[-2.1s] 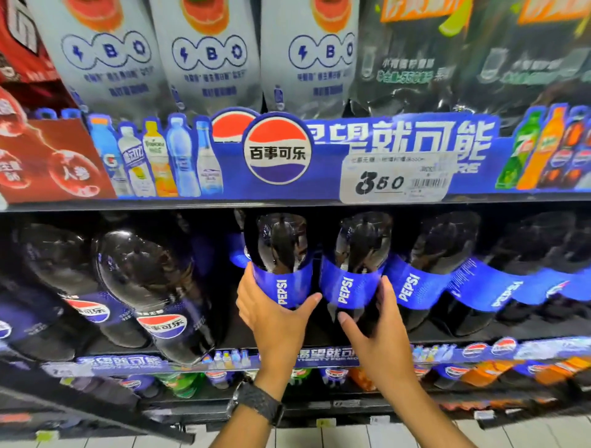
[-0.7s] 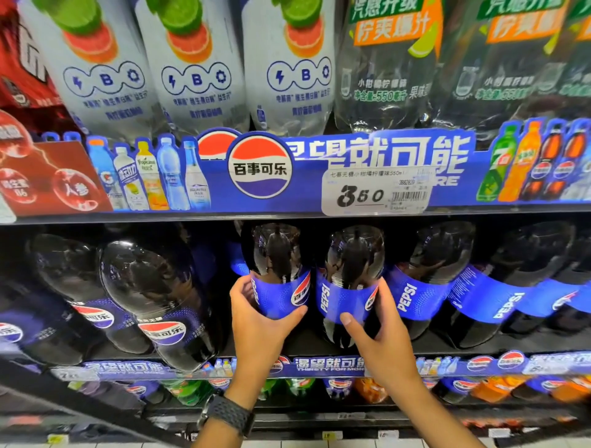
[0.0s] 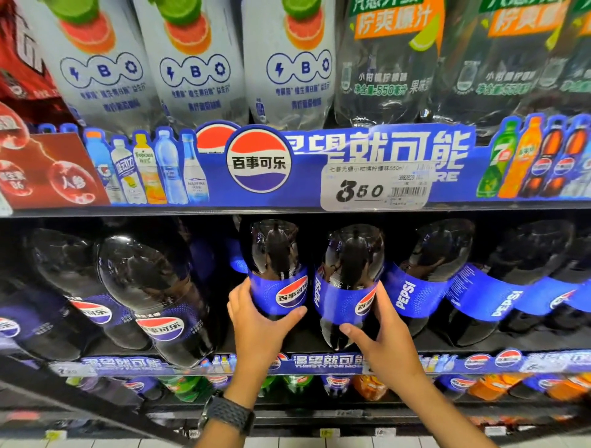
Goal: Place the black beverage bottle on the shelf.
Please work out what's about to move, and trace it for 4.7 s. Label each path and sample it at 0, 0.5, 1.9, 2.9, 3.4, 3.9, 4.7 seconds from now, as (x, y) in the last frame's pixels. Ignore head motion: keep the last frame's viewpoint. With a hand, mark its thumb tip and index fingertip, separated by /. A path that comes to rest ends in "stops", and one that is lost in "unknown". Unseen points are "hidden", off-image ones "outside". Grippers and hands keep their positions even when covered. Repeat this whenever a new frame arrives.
large Pepsi bottle with blue label: (278, 277) (275, 280) (270, 287) stops
left hand: (305, 311)/(261, 277) (300, 325)/(264, 274) (290, 318)/(246, 295) (436, 307)/(384, 270) (445, 308)/(386, 273) (442, 307)/(383, 274) (449, 328)/(390, 285)
right hand: (340, 326)/(364, 275) (332, 329)/(368, 272) (419, 335)/(428, 318) (492, 325)/(523, 278) (493, 319)/(519, 276) (484, 322)/(503, 271) (472, 323)/(509, 282)

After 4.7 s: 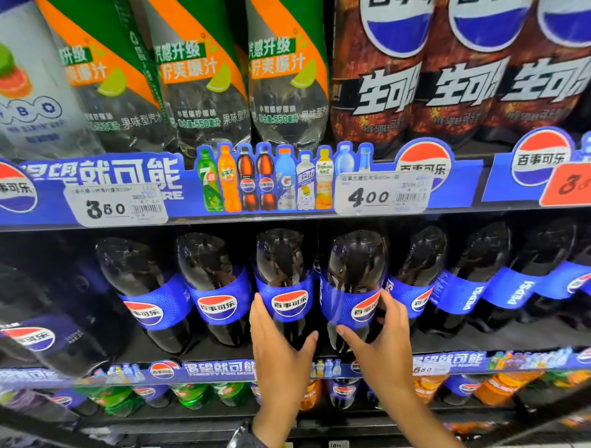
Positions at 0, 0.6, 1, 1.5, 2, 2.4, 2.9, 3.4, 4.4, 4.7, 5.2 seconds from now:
left hand: (318, 332)/(259, 292) (307, 323)/(254, 287) (296, 336)/(254, 298) (333, 353)/(330, 330) (437, 334)/(391, 289) (438, 316)/(388, 284) (426, 310)/(383, 278) (433, 317)/(387, 275) (498, 335)/(496, 302) (540, 321)/(507, 280) (547, 299)/(507, 266)
right hand: (337, 327)/(373, 287) (330, 324)/(372, 292) (333, 325)/(374, 293) (361, 322)/(382, 302) (462, 312)/(490, 282) (452, 307)/(480, 271) (458, 316)/(484, 283) (458, 321)/(484, 282) (531, 306)/(532, 296) (573, 296)/outside (582, 310)/outside

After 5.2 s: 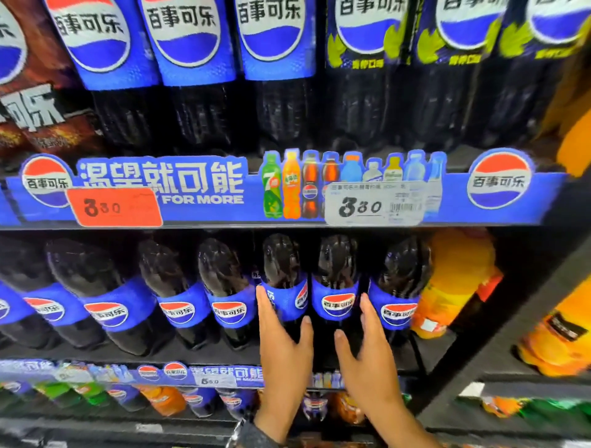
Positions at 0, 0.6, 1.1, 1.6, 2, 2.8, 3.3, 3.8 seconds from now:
slim Pepsi bottle with blue label: (399, 291) (399, 291) (399, 291) (399, 291) (399, 291) (399, 291) (387, 292) (388, 291)
left hand: (306, 318)/(260, 283) (305, 309)/(261, 277) (291, 321)/(258, 284) (301, 335)/(263, 295) (300, 348)/(265, 304) (338, 352)/(317, 304) (343, 354)/(317, 304) (347, 346)/(328, 307)
right hand: (337, 331)/(361, 293) (332, 311)/(363, 278) (330, 312)/(363, 278) (326, 313)/(359, 279) (324, 322)/(357, 284) (387, 340)/(421, 309) (374, 331)/(408, 298) (377, 326)/(414, 296)

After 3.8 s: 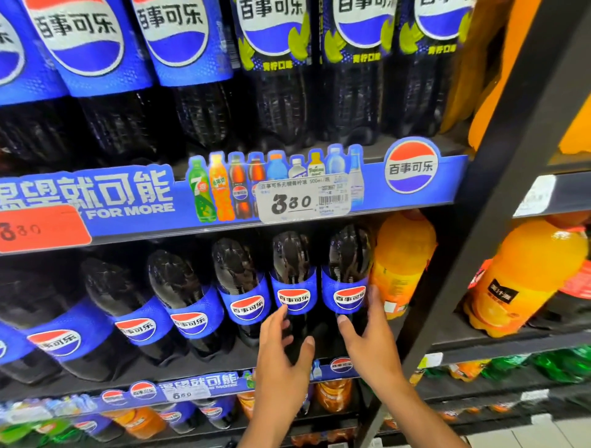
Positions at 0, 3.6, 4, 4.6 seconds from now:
slim Pepsi bottle with blue label: (347, 280) (383, 292) stops
orange juice bottle: (400, 263) hidden (414, 278) (409, 275)
Coca-Cola bottle with red label: hidden (469, 272) (466, 272) (456, 267)
right hand: (339, 315)/(371, 281) (465, 248)/(517, 255) (473, 243)/(512, 247) (524, 266)/(528, 241)

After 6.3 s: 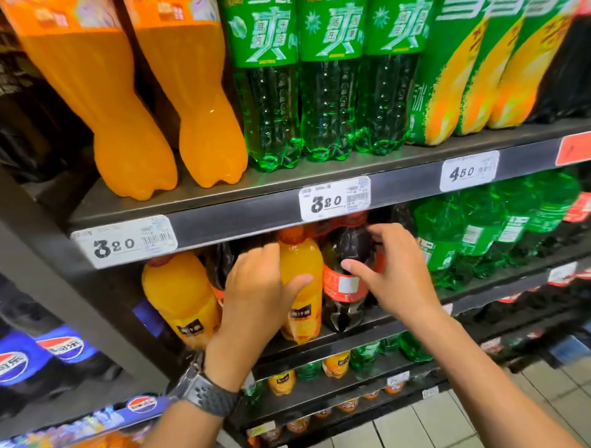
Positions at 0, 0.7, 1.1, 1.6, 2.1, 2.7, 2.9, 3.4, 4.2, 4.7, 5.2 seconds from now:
Coca-Cola bottle with red label: (392, 231) (392, 231) (392, 231) (392, 231) (392, 231) (399, 254) (396, 253) (392, 255) stops
left hand: (310, 283)/(279, 266) (309, 327)/(278, 307) (309, 332)/(280, 307) (359, 342)/(337, 311) (360, 341)/(334, 311) (408, 314)/(388, 288) (408, 310)/(383, 285) (391, 311)/(370, 288) (400, 312)/(381, 287) (409, 306)/(386, 284) (433, 310)/(427, 287)
right hand: (344, 263)/(366, 229) (343, 319)/(357, 287) (345, 321)/(363, 279) (364, 315)/(361, 277) (375, 322)/(367, 284) (411, 292)/(405, 271) (405, 299)/(399, 275) (410, 297)/(402, 276) (412, 290)/(403, 271) (414, 286)/(405, 267) (452, 287)/(445, 279)

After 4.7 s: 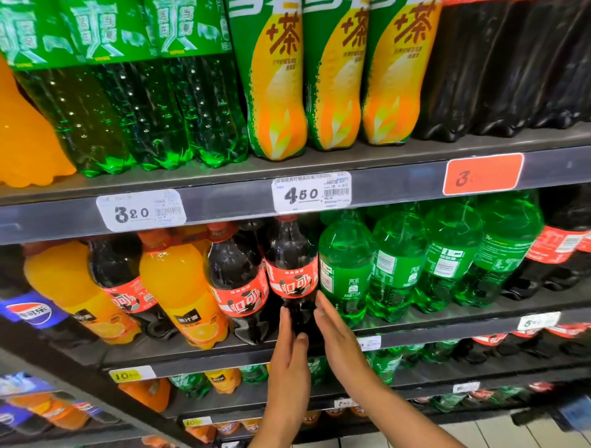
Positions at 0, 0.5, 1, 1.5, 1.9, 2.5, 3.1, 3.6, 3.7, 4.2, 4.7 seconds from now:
left hand: (302, 332)/(287, 303) (327, 341)/(328, 314) (343, 331)/(327, 294) (339, 328)/(325, 297) (347, 330)/(337, 299) (397, 340)/(385, 308) (394, 327)/(385, 297) (397, 323)/(381, 295) (406, 328)/(389, 299) (429, 330)/(408, 306) (464, 313)/(431, 284)
right hand: (314, 311)/(316, 288) (360, 320)/(353, 309) (353, 328)/(361, 295) (355, 325)/(366, 293) (354, 320)/(364, 289) (419, 300)/(416, 281) (424, 306)/(413, 292) (436, 307)/(421, 287) (441, 292)/(425, 273) (448, 313)/(439, 302) (460, 301)/(459, 274)

